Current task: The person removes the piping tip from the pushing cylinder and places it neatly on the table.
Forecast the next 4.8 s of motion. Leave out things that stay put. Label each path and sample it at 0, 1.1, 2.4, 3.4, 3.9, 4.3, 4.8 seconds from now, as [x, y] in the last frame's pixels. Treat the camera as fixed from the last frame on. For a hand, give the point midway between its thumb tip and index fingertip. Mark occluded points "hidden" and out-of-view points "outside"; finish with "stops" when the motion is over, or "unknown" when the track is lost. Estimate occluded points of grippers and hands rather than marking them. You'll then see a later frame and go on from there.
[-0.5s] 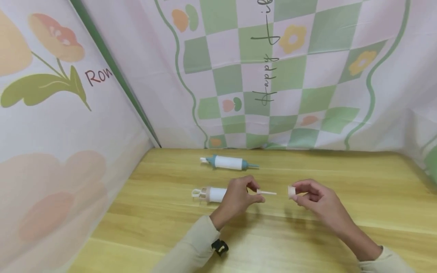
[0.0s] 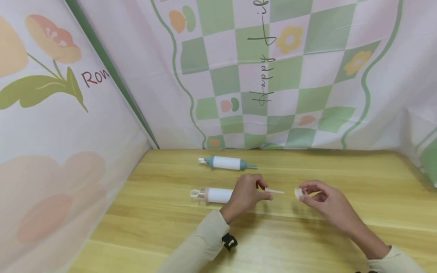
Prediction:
beige piping tip: [273, 191] [284, 201] stops
beige screw ring: [300, 193] [308, 203] stops
left hand: [279, 194] [288, 203] [290, 201] [259, 175] [230, 157] [219, 149] [213, 150]
right hand: [308, 191] [314, 204] [319, 200] [296, 173] [287, 158] [282, 153] [278, 156]

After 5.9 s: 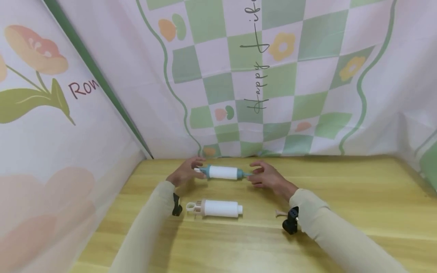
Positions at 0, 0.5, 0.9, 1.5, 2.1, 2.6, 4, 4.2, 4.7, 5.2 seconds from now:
white and teal pushing cylinder: [222, 172] [222, 172] [221, 173] [221, 174] [222, 170] [228, 166] [241, 174] [243, 176] [249, 179] [251, 184]
teal piping tip with screw ring: [242, 174] [241, 174] [241, 175] [241, 176] [243, 170] [250, 167] [267, 173] [268, 175] [275, 179] [279, 183]
left hand: [215, 169] [216, 170] [218, 172] [218, 172] [218, 168] [223, 164] [233, 172] [235, 173] [239, 177] [242, 181]
right hand: [258, 171] [251, 173] [251, 174] [251, 175] [252, 169] [259, 164] [276, 171] [278, 173] [284, 176] [289, 181]

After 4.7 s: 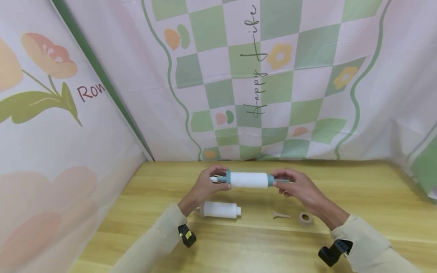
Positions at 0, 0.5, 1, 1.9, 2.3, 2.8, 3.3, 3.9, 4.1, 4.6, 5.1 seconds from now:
white and teal pushing cylinder: [247, 180] [249, 184] [247, 189] [248, 192] [249, 191] [248, 192] [246, 191] [245, 192] stops
teal piping tip with screw ring: [272, 180] [276, 184] [276, 189] [276, 192] [277, 191] [276, 193] stops
left hand: [238, 178] [241, 182] [239, 188] [240, 190] [240, 189] [238, 190] stops
right hand: [281, 178] [286, 183] [285, 185] [283, 188] [284, 188] [283, 190] [284, 185] [282, 189] [282, 190] [285, 186] [283, 191]

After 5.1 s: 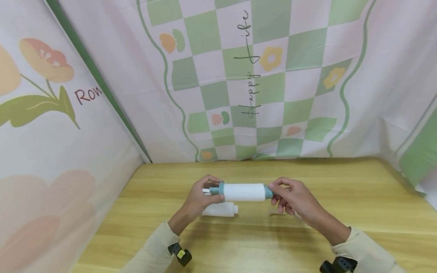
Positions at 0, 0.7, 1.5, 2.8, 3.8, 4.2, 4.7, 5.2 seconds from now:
white and teal pushing cylinder: [242, 193] [241, 192] [240, 193] [238, 192] [236, 189] [236, 189] [233, 188] [228, 178]
left hand: [232, 190] [231, 189] [230, 190] [229, 190] [227, 188] [226, 187] [224, 185] [219, 177]

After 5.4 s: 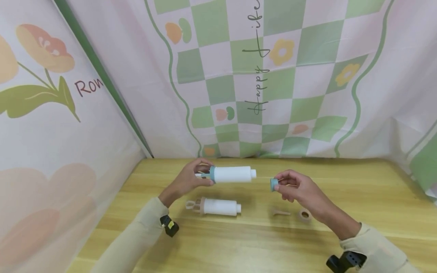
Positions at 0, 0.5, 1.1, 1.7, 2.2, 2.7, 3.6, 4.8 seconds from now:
white and teal pushing cylinder: [231, 174] [229, 169] [225, 172] [221, 165] [223, 165] [224, 170] stops
teal piping tip with screw ring: [275, 184] [278, 179] [284, 176] [284, 178] [282, 180] [287, 181] [287, 184] [283, 185]
left hand: [222, 174] [221, 171] [217, 172] [215, 167] [217, 168] [218, 171] [220, 172] [214, 165]
right hand: [284, 183] [287, 178] [292, 174] [292, 177] [292, 179] [296, 180] [295, 182] [293, 183]

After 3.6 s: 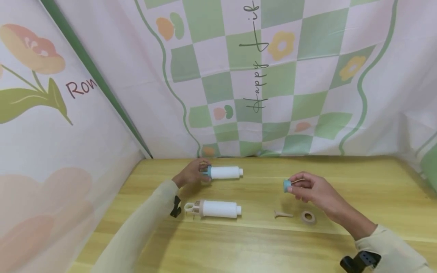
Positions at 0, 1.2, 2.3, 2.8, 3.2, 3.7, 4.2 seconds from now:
teal piping tip with screw ring: [288, 186] [284, 187] [282, 188] [276, 189] [275, 190] [273, 192] [269, 195]
left hand: [220, 172] [212, 166] [230, 181] [241, 186] [245, 191] [255, 196] [263, 196]
right hand: [297, 183] [295, 184] [294, 184] [288, 185] [286, 186] [285, 189] [280, 194]

